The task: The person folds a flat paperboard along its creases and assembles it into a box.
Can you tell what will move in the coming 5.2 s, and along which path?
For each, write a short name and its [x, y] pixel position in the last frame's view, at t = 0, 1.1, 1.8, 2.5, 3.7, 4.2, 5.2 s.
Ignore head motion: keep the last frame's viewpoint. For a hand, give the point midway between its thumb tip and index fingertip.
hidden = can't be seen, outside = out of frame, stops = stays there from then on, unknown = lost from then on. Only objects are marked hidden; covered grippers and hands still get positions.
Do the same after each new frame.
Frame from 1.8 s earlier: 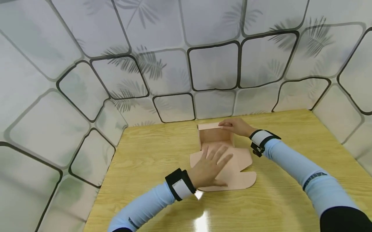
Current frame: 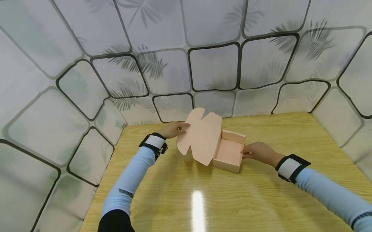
pink paperboard box: [212, 141] [216, 144] [214, 144] [215, 142] [216, 141] [217, 143] [218, 156]
left hand: [188, 127] [201, 112] [198, 110] [191, 126] [195, 130] [198, 135] [201, 153]

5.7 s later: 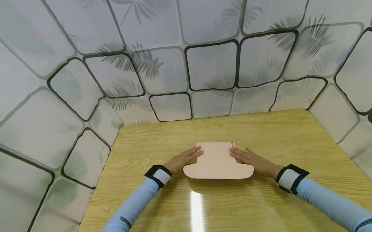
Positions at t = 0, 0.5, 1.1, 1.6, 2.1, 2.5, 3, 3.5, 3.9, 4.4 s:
pink paperboard box: [217, 161] [217, 162] [217, 163] [217, 164] [218, 162] [218, 155] [216, 147] [216, 145] stops
left hand: [196, 158] [200, 155] [203, 157] [199, 157] [199, 158] [198, 151] [196, 142] stops
right hand: [237, 157] [232, 157] [229, 159] [233, 156] [235, 158] [235, 150] [234, 142] [235, 138] [233, 139] [230, 142]

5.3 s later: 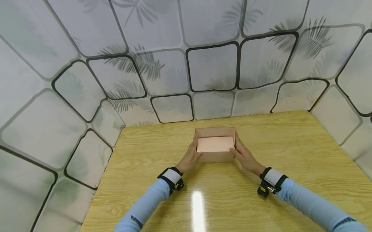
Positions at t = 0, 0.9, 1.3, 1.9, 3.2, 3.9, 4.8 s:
left hand: [198, 142] [196, 140] [196, 141] [195, 139] [195, 143] [197, 146] [201, 155]
right hand: [233, 138] [234, 137] [233, 137] [234, 135] [231, 140] [233, 143] [230, 156]

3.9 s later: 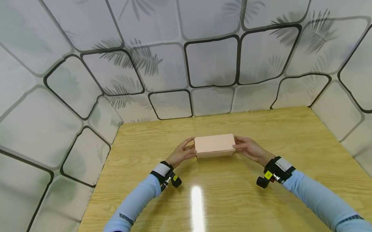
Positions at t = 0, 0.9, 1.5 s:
left hand: [196, 144] [200, 153] [200, 152]
right hand: [233, 140] [230, 153] [230, 153]

